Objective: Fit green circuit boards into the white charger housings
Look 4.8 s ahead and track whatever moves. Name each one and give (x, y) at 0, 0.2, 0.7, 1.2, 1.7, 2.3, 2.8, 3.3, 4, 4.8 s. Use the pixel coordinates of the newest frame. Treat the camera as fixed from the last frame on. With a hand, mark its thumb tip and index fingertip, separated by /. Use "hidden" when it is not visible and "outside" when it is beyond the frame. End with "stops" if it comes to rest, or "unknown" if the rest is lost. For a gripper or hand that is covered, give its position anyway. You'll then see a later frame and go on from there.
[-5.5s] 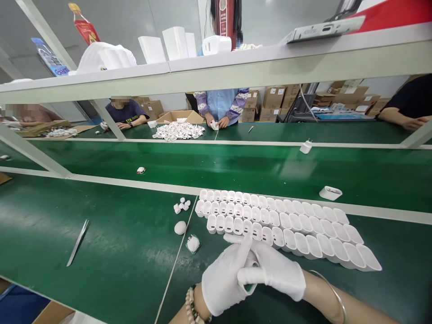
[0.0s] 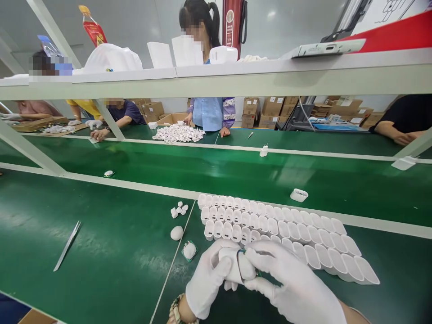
white charger housing: (230, 265) (230, 263) (227, 257) (241, 288) (241, 294) (239, 289) (241, 288) (244, 292) (229, 272) (226, 192)
green circuit board with white pad: (246, 265) (244, 263) (234, 258) (243, 295) (239, 299) (238, 290) (241, 289) (244, 291) (229, 271) hidden
left hand: (231, 255)/(239, 252) (229, 252)/(239, 251) (222, 243)/(234, 243) (253, 278)/(254, 276) (255, 297)/(257, 284) (256, 299)/(253, 292) (244, 288)/(247, 285) (249, 288)/(251, 282) (245, 263)/(242, 257) (203, 212)/(199, 204)
right hand: (250, 278)/(256, 283) (249, 278)/(252, 279) (238, 277)/(225, 238) (240, 301)/(222, 248) (243, 316)/(219, 260) (242, 288)/(226, 259) (246, 272)/(243, 284) (239, 277)/(236, 275) (238, 266)/(233, 267) (173, 183)/(175, 179)

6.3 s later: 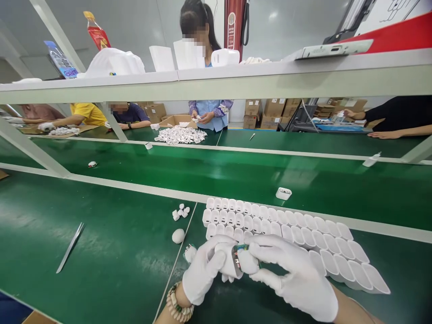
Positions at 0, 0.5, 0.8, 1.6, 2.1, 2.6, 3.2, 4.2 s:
white charger housing: (227, 259) (229, 260) (231, 260) (239, 271) (243, 280) (240, 285) (238, 192) (300, 201)
white charger housing: (207, 217) (207, 217) (207, 217) (207, 217) (207, 217) (207, 217) (207, 217) (215, 245)
green circuit board with white pad: (246, 260) (244, 261) (243, 260) (239, 271) (243, 279) (241, 284) hidden hidden
green circuit board with white pad: (190, 254) (190, 254) (190, 254) (190, 254) (190, 254) (190, 254) (190, 254) (241, 255)
left hand: (226, 250)/(235, 248) (228, 251)/(238, 248) (228, 249)/(239, 247) (260, 297)/(249, 279) (265, 314)/(249, 295) (267, 319)/(259, 288) (203, 222)/(204, 213) (210, 241)/(212, 227)
right hand: (254, 270)/(247, 265) (254, 269)/(257, 277) (256, 270)/(251, 272) (248, 259)/(238, 255) (243, 263)/(238, 272) (244, 268)/(239, 276) (233, 185)/(239, 187) (242, 267)/(232, 245)

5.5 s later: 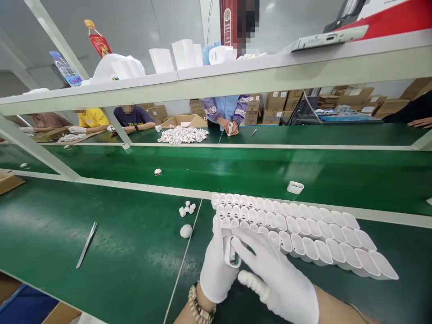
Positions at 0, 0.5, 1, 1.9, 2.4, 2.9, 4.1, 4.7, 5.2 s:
white charger housing: (231, 251) (247, 268) (251, 275) (242, 211) (268, 203) (307, 190) stops
white charger housing: (215, 200) (215, 200) (215, 200) (215, 200) (211, 209) (209, 210) (238, 250) (242, 258) (244, 262)
green circuit board with white pad: (234, 252) (248, 268) (252, 276) (249, 204) hidden hidden hidden hidden hidden
green circuit board with white pad: (158, 171) (158, 171) (158, 171) (158, 171) (158, 171) (170, 179) (251, 271) (253, 256) (250, 259)
left hand: (236, 245)/(217, 219) (270, 291)/(244, 224) (272, 312)/(244, 228) (210, 221)/(211, 205) (207, 206)/(204, 204) (206, 217)/(200, 203) (234, 239)/(224, 228) (235, 242)/(232, 232) (243, 250)/(229, 230)
right hand: (241, 268)/(232, 244) (249, 252)/(245, 262) (251, 264)/(256, 283) (242, 206)/(241, 208) (234, 182)/(233, 176) (188, 178)/(189, 176) (258, 267)/(254, 252) (261, 271)/(262, 275) (251, 268)/(248, 254)

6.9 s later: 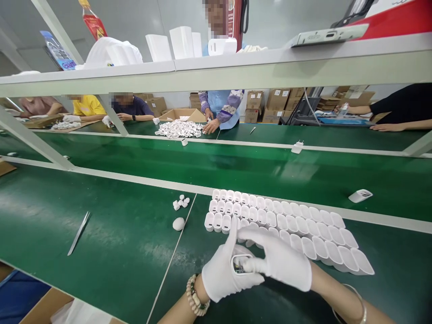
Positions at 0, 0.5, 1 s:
right hand: (244, 268)/(234, 247) (244, 255)/(241, 260) (243, 258)/(238, 252)

